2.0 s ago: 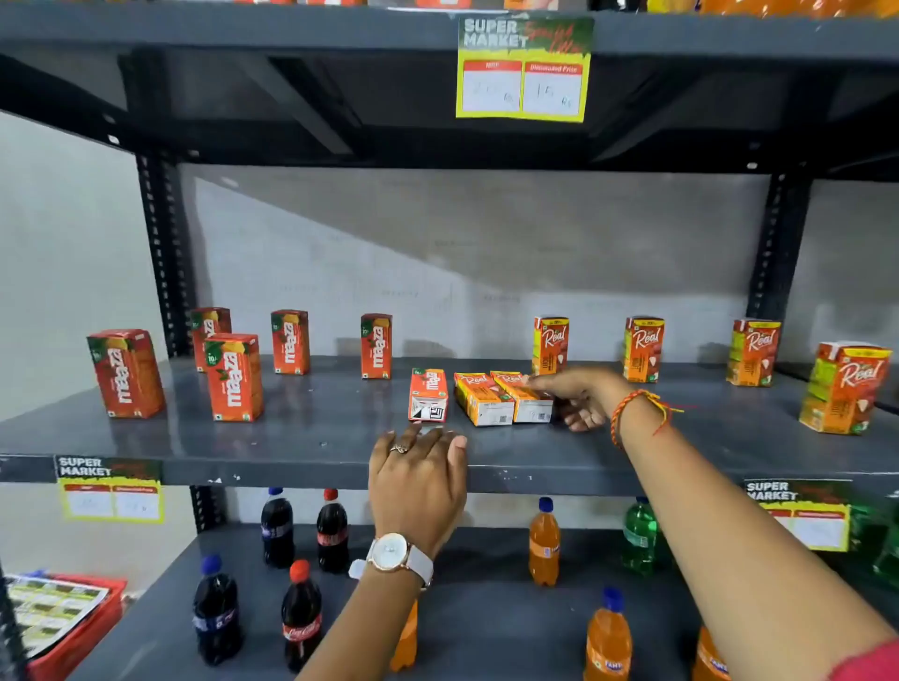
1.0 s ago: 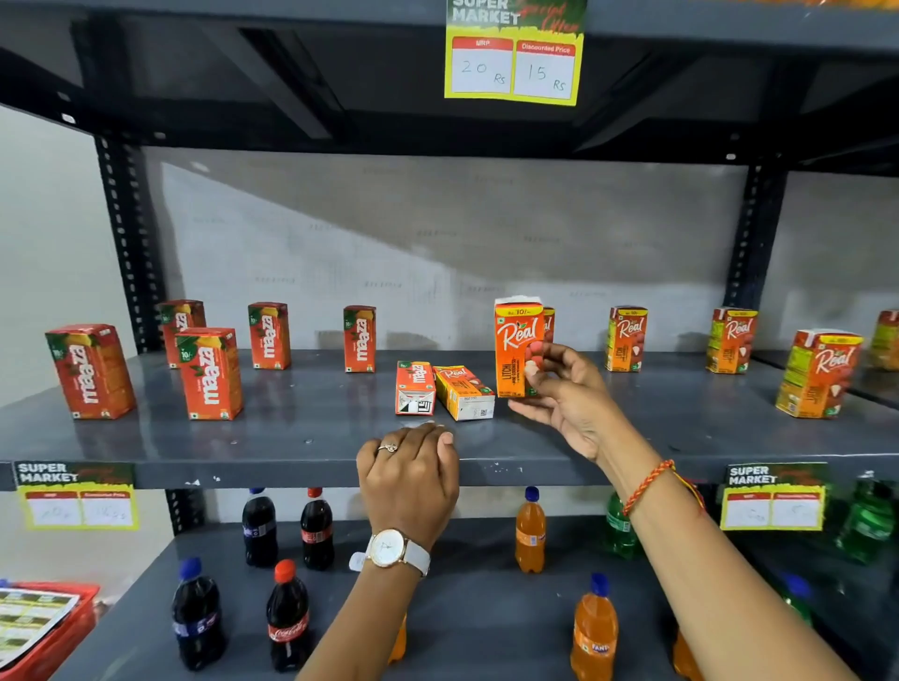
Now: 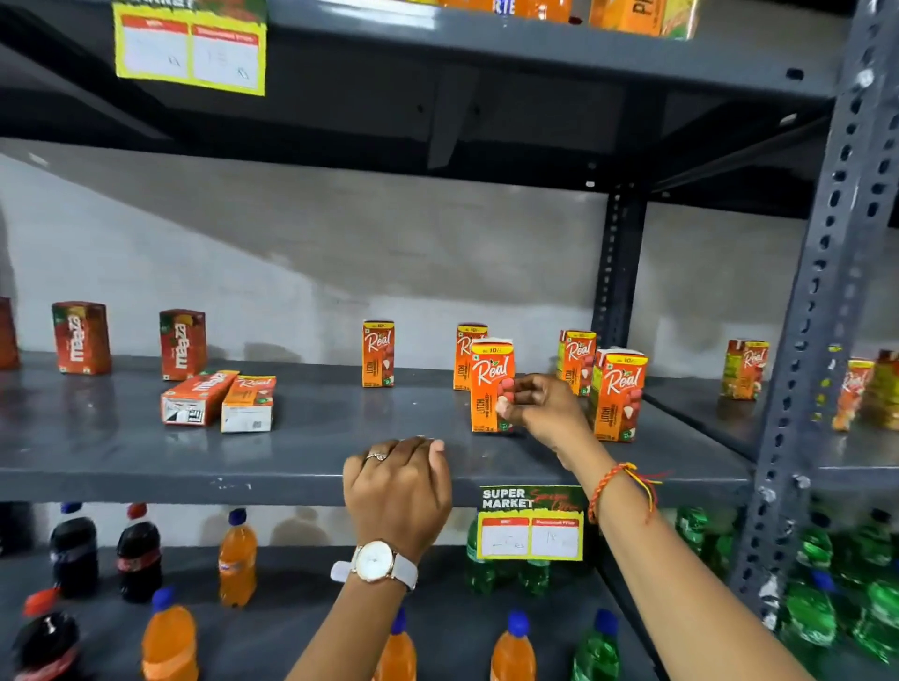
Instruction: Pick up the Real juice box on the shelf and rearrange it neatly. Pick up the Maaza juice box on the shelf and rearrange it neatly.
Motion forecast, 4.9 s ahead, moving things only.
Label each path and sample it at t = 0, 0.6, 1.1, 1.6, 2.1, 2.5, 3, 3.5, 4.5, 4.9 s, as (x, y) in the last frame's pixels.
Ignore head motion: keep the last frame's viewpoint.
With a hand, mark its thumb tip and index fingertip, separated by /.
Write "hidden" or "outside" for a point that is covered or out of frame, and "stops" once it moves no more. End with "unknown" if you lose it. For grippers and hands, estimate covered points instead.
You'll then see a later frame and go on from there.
orange Real juice box: (249, 403) (249, 403) (249, 403) (241, 402) (239, 388) (252, 395) (343, 368) (361, 379) (364, 387) (364, 387)
left hand: (427, 441)/(428, 459) (429, 443)/(426, 455) (338, 450)/(340, 460) (134, 445)/(151, 442) (131, 443)/(153, 445) (131, 444)/(148, 452) (236, 438)/(246, 435) (303, 435)/(303, 456) (173, 418)/(188, 444) (14, 431)/(37, 451)
right hand: (495, 411)/(499, 391) (494, 416)/(503, 398) (481, 383)/(511, 360) (234, 401)/(257, 413) (249, 413)/(256, 409) (233, 440)/(260, 405) (327, 406)/(350, 378) (357, 413)/(373, 386) (306, 385)/(334, 357) (163, 384)/(182, 398)

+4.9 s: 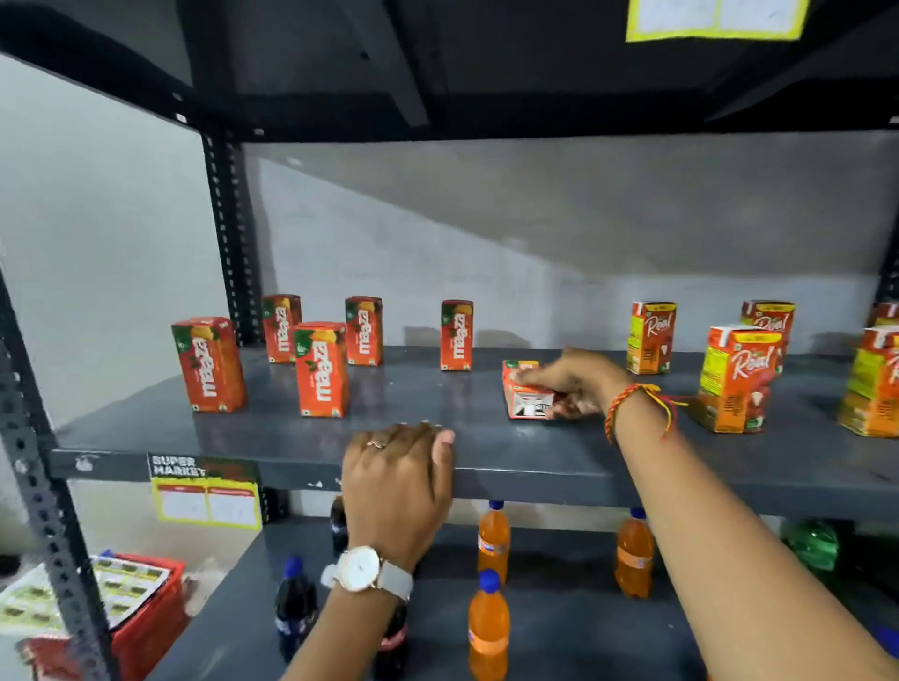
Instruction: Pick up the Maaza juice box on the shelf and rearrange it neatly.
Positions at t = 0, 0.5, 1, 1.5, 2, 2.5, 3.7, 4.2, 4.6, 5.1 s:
red Maaza juice box: (527, 390) (507, 397) (545, 356) (515, 360) (419, 403) (423, 403) (439, 369) stops
left hand: (435, 429)/(433, 446) (432, 429)/(435, 448) (430, 429)/(434, 443) (432, 433)/(436, 449) (420, 449)/(423, 459) (416, 449)/(426, 457) (413, 447)/(422, 455) (414, 448)/(423, 457) (240, 371)/(202, 348) (240, 384)/(205, 388)
right hand: (508, 378)/(536, 392) (523, 388)/(527, 411) (540, 377)/(549, 362) (520, 383)/(529, 365) (456, 370)/(454, 349) (417, 409)/(458, 399) (402, 389)/(459, 378) (408, 393)/(463, 379) (297, 400)/(351, 366) (294, 401)/(333, 383)

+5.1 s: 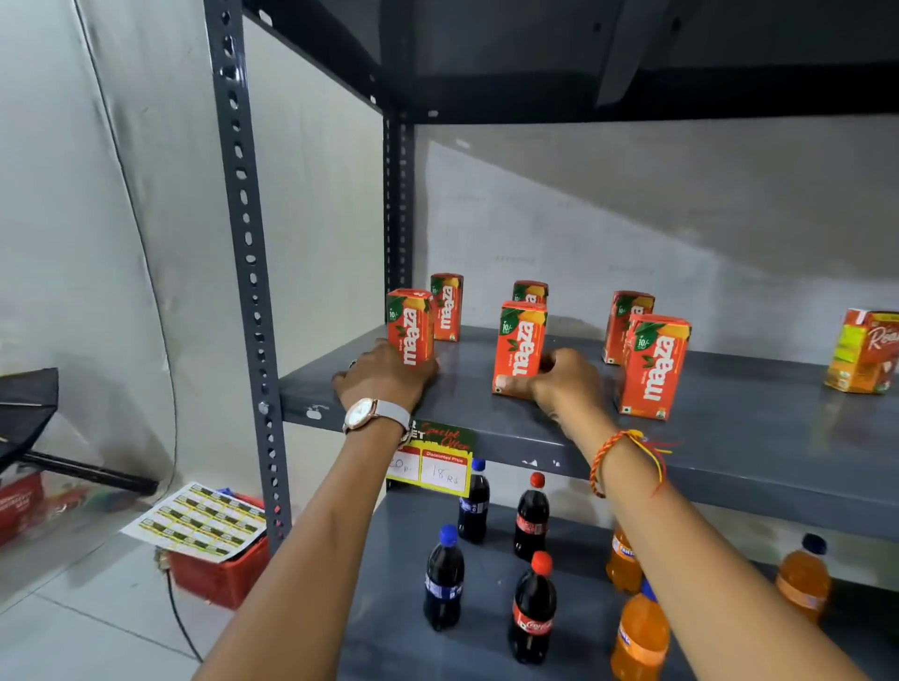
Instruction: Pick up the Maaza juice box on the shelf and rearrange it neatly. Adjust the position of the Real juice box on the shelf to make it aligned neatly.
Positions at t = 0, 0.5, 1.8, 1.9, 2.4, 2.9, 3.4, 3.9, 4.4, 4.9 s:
left hand: (435, 356)/(397, 357) (442, 358)/(384, 350) (554, 374)/(472, 339) (550, 359)/(481, 329) outside outside outside outside outside outside
right hand: (493, 378)/(520, 365) (491, 378)/(522, 363) (653, 404)/(678, 390) (719, 403)/(734, 391) outside outside outside outside outside outside

